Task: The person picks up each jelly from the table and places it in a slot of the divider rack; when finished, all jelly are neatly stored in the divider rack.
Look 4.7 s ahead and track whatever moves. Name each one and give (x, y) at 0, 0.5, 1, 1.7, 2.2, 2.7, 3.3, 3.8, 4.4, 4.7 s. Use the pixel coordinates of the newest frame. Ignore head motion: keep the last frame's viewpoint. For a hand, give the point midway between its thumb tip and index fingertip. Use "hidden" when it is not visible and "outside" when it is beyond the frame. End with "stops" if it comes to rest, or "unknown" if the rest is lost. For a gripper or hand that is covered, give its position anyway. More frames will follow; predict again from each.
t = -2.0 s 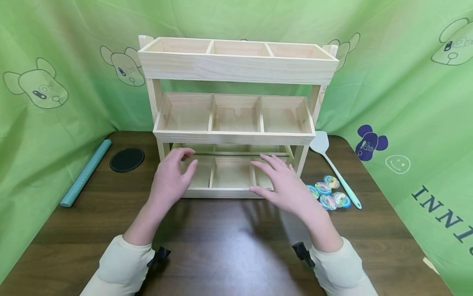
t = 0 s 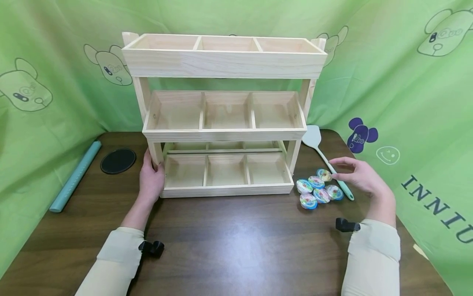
yellow jelly cup: (324, 175) (324, 175) (324, 175) (329, 172) (325, 173) (321, 170) (308, 172) (292, 174) (275, 173) (266, 172)
right hand: (336, 169) (334, 175) (327, 175) (330, 171) (328, 171) (324, 169) (310, 172) (294, 174) (276, 174) (268, 174)

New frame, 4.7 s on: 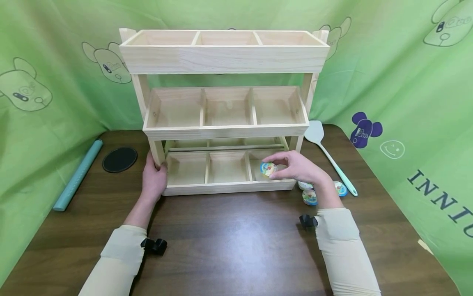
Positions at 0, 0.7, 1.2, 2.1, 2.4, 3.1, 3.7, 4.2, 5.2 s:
yellow jelly cup: (268, 169) (249, 169) (231, 171) (210, 165) (204, 164) (193, 165) (184, 168) (180, 166) (176, 165)
left hand: (159, 154) (159, 155) (164, 159) stops
right hand: (270, 171) (249, 172) (232, 173) (210, 166) (203, 165) (192, 166) (182, 169) (177, 169) (176, 167)

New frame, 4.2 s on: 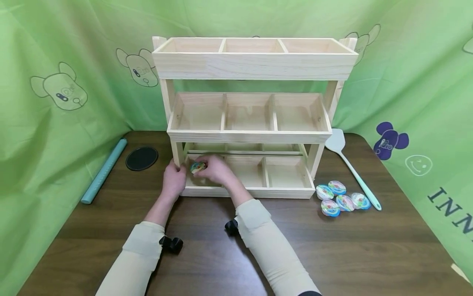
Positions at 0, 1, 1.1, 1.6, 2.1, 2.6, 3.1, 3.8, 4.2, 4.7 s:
right hand: (196, 170) (195, 168) (196, 167) (198, 162) (209, 164) (229, 169) (239, 175) (265, 174) (285, 170) (307, 171)

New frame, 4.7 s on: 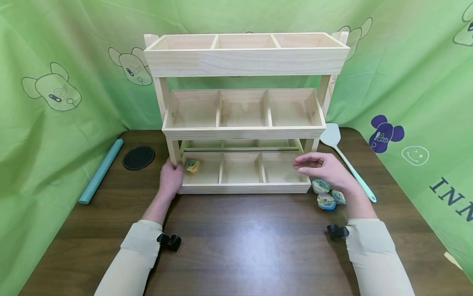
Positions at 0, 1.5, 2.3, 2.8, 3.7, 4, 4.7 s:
pink jelly cup: (332, 181) (332, 181) (332, 179) (333, 179) (329, 173) (322, 175) (288, 175)
right hand: (303, 166) (339, 176) (333, 179) (334, 179) (332, 174) (324, 176) (289, 177)

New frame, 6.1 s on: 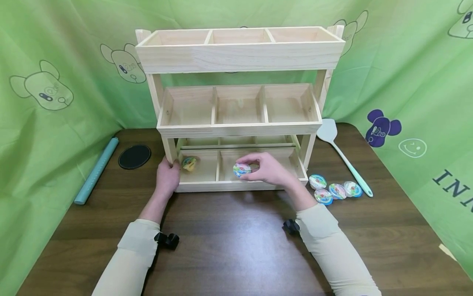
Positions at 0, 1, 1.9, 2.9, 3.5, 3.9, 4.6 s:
pink jelly cup: (242, 170) (216, 170) (205, 171) (199, 170) stops
right hand: (241, 172) (215, 171) (203, 173) stops

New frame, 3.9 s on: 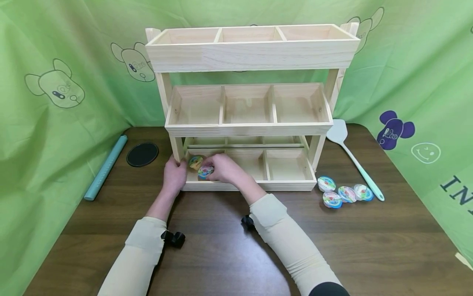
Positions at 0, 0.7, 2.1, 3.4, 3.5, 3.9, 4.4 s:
right hand: (206, 173) (207, 173) (234, 168) (309, 169) (314, 170) (342, 167) (363, 175)

